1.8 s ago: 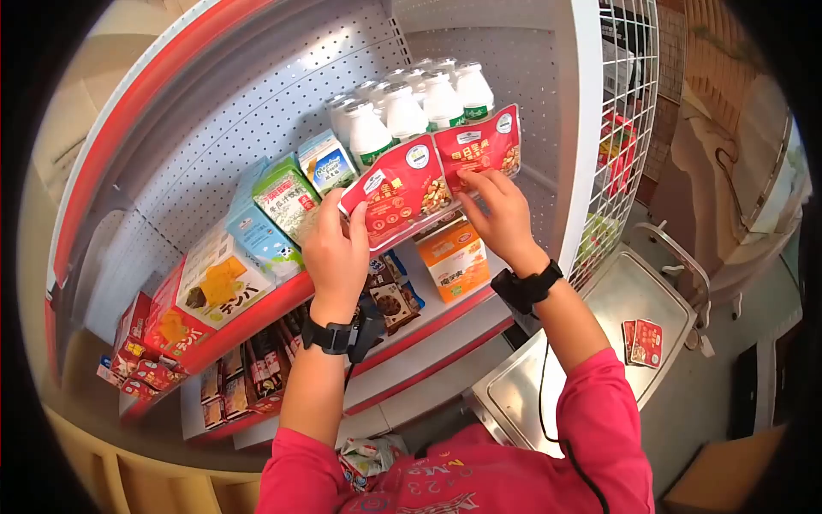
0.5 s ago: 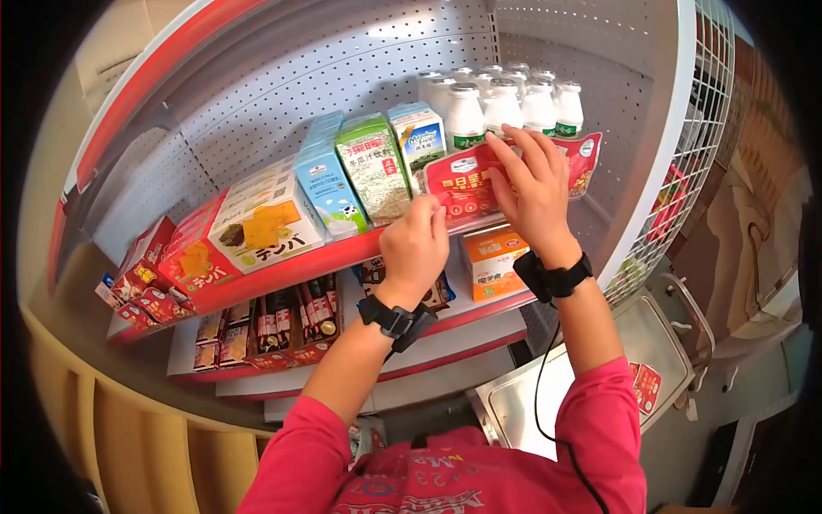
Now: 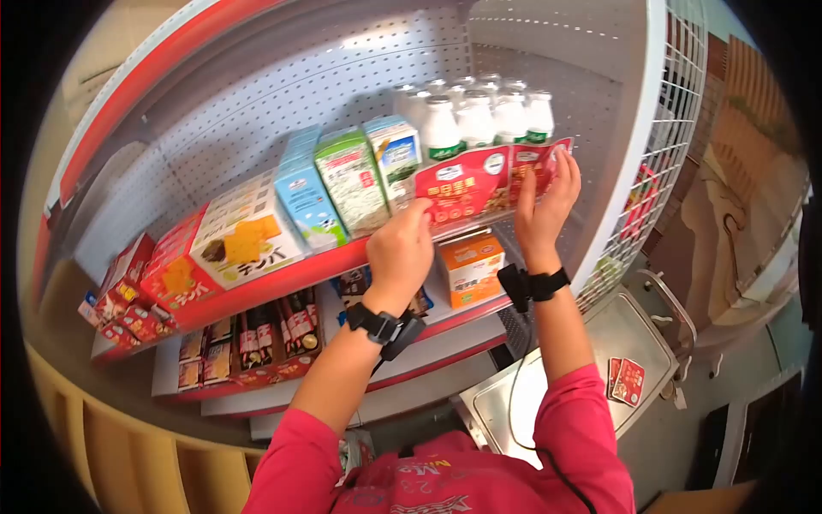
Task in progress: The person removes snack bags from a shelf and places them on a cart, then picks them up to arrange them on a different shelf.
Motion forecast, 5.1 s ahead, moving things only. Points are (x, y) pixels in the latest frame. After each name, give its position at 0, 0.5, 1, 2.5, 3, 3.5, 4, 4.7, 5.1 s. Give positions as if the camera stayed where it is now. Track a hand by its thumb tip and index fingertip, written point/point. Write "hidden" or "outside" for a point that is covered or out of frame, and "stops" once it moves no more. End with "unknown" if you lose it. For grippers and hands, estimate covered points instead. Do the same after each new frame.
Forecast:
left hand: (426, 215)/(427, 203) (435, 213)/(434, 202) (440, 220)/(440, 208) (284, 442)/(281, 437) (324, 467)/(320, 463) (331, 489)/(328, 485) (331, 495)/(327, 492) stops
right hand: (535, 171)/(559, 148) (564, 179)/(568, 175) (568, 173)/(583, 154) (503, 216)/(530, 183) (510, 230)/(535, 193) (479, 238)/(498, 193) unknown

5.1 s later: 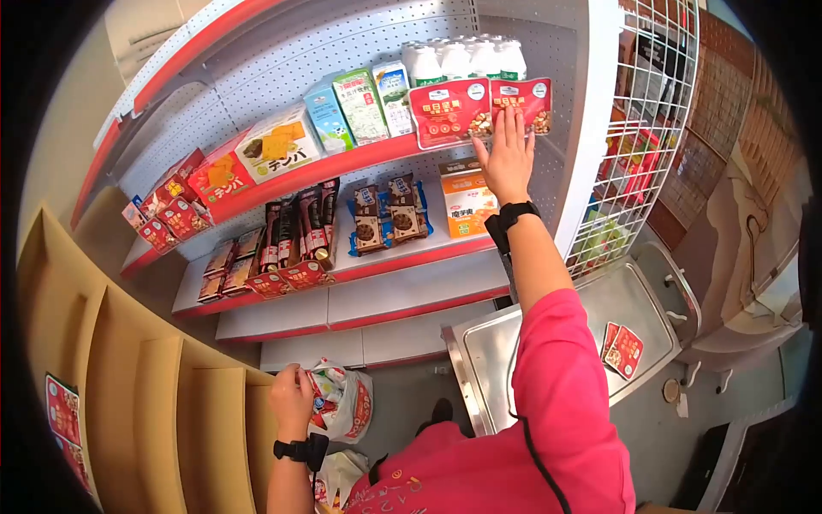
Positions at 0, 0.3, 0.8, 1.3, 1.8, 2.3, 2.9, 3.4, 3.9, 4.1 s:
red mixed-nut snack bag: (624, 351) (624, 351) (624, 351) (573, 373) (587, 366) (545, 401) (563, 378) (549, 365) (398, 439) (334, 447)
red mixed-nut snack bag: (609, 341) (609, 341) (609, 341) (609, 341) (609, 341) (568, 367) (550, 357) (561, 333) (352, 410) (300, 428)
left hand: (301, 371)/(298, 367) (296, 379)/(293, 375) (292, 402)/(289, 403) (292, 417)/(289, 415) (294, 417)/(290, 412) (305, 422)/(302, 419) (303, 428)/(298, 425) (319, 427)/(314, 423) (370, 432)/(356, 414) (322, 442)/(310, 429)
right hand: (479, 138)/(504, 110) (517, 243)/(524, 227) (586, 377)/(608, 361) (578, 366)/(604, 366) (594, 364)/(604, 358) (555, 397)/(567, 382) (577, 373)/(584, 372) (560, 361)/(568, 351) (452, 398)/(450, 374) (525, 390)/(538, 367)

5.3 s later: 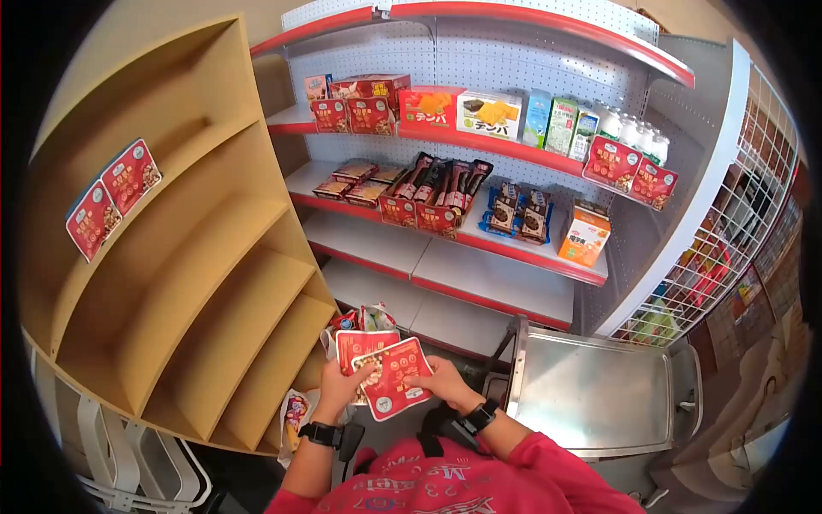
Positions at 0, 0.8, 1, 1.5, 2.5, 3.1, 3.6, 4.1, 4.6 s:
red mixed-nut snack bag: (396, 378) (402, 335) (396, 329) (387, 366) (373, 358) (355, 309) (349, 287) (378, 277) (381, 276)
red mixed-nut snack bag: (363, 351) (282, 370) (260, 373) (342, 351) (350, 312) (338, 270) (348, 251) (323, 236) (291, 255)
left hand: (370, 365)/(365, 357) (292, 389)/(268, 369) (260, 383)/(235, 370) (334, 361)/(342, 365) (344, 337)/(353, 341) (332, 287)/(334, 293) (340, 268)/(340, 271) (319, 250)/(314, 253) (289, 265)/(285, 270)
right hand: (406, 377)/(411, 367) (409, 326)/(408, 321) (408, 316)/(406, 313) (394, 350)/(396, 349) (394, 362)/(386, 344) (369, 317)/(369, 306) (357, 290)/(359, 283) (387, 282)/(391, 279) (388, 281)/(393, 277)

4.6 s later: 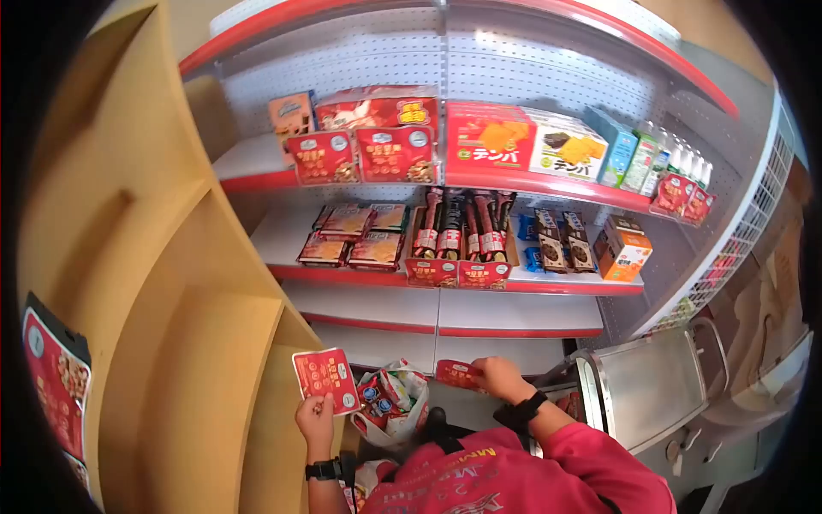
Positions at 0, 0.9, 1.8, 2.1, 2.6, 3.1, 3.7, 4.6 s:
red mixed-nut snack bag: (460, 374) (390, 357) (358, 399) (365, 403) (362, 391) (392, 366) (418, 380) (370, 392)
red mixed-nut snack bag: (326, 382) (316, 427) (323, 392) (325, 399) (317, 387) (349, 359) (365, 391) (320, 384)
left hand: (329, 396)/(325, 403) (323, 437)/(322, 443) (340, 421)/(331, 420) (343, 427)/(334, 425) (332, 410)/(333, 416) (361, 389)/(354, 398) (365, 409)/(363, 411) (336, 414)/(332, 412)
right hand: (473, 379)/(474, 370) (403, 354)/(405, 350) (371, 391)/(369, 382) (383, 402)/(380, 391) (379, 389)/(380, 377) (412, 365)/(410, 353) (435, 383)/(432, 370) (386, 376)/(388, 371)

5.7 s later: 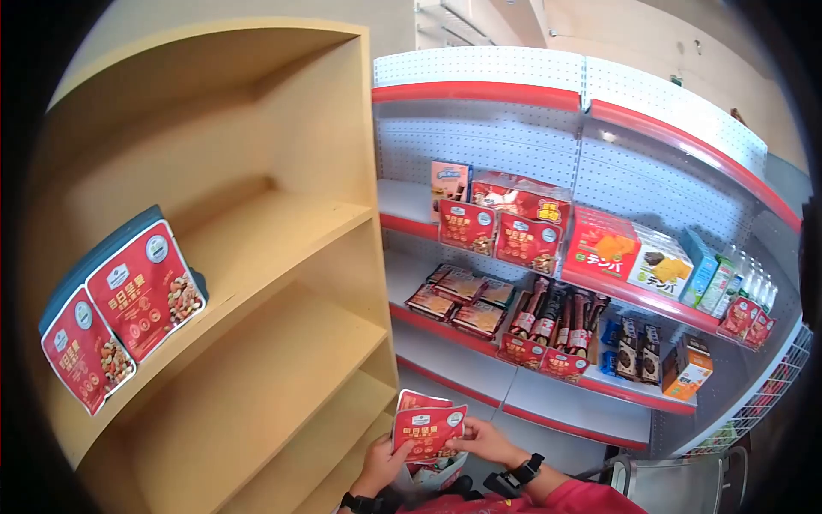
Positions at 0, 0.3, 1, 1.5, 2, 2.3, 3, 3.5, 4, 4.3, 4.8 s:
red mixed-nut snack bag: (428, 433) (450, 436) (471, 431) (452, 388) (411, 197) (398, 203) (396, 215) (394, 197) (393, 202) (388, 207) (390, 200)
red mixed-nut snack bag: (419, 403) (443, 407) (461, 406) (409, 403) (409, 387) (400, 383) stops
left hand: (413, 444)/(413, 437) (436, 447)/(437, 442) (449, 446)/(441, 440) (411, 421)/(407, 424) (407, 400)/(404, 402) (399, 396)/(396, 399) stops
right hand: (450, 441)/(444, 426) (460, 445)/(457, 428) (480, 441)/(478, 428) (468, 402)/(466, 390) (426, 214)/(438, 213) (412, 215)/(420, 211) (408, 223)/(411, 216) (410, 207)/(413, 200) (410, 211)/(410, 206) (408, 214)/(407, 208) (403, 204)/(407, 196)

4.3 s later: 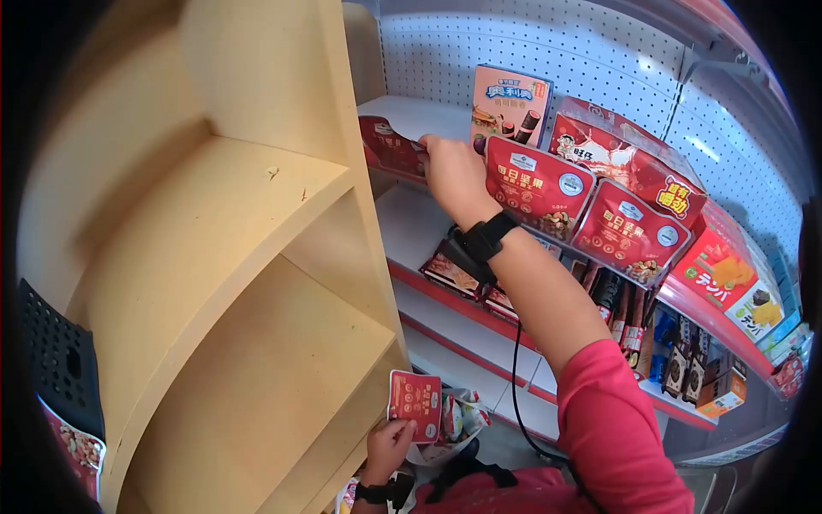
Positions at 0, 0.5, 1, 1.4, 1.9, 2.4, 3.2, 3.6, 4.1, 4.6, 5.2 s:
red mixed-nut snack bag: (415, 406) (414, 405) (413, 406) (420, 410) (411, 400) (426, 381) (421, 363) (442, 172) (406, 149) (385, 140) (420, 148)
left hand: (414, 425)/(411, 425) (413, 422)/(410, 423) (413, 423)/(410, 424) (418, 427)/(413, 428) (406, 432)/(403, 417) (402, 408)/(382, 387) (422, 423)/(412, 404) (398, 428)/(396, 417) (388, 421)/(387, 415) stops
right hand: (427, 157)/(425, 146) (420, 140)/(427, 126) (426, 139)/(421, 132) (421, 142)/(415, 135) (416, 359)/(410, 318) (472, 368)/(465, 338) (458, 376)/(455, 359) (470, 171)/(478, 145) (425, 154)/(434, 145) (402, 141)/(406, 130) (456, 138)/(449, 137)

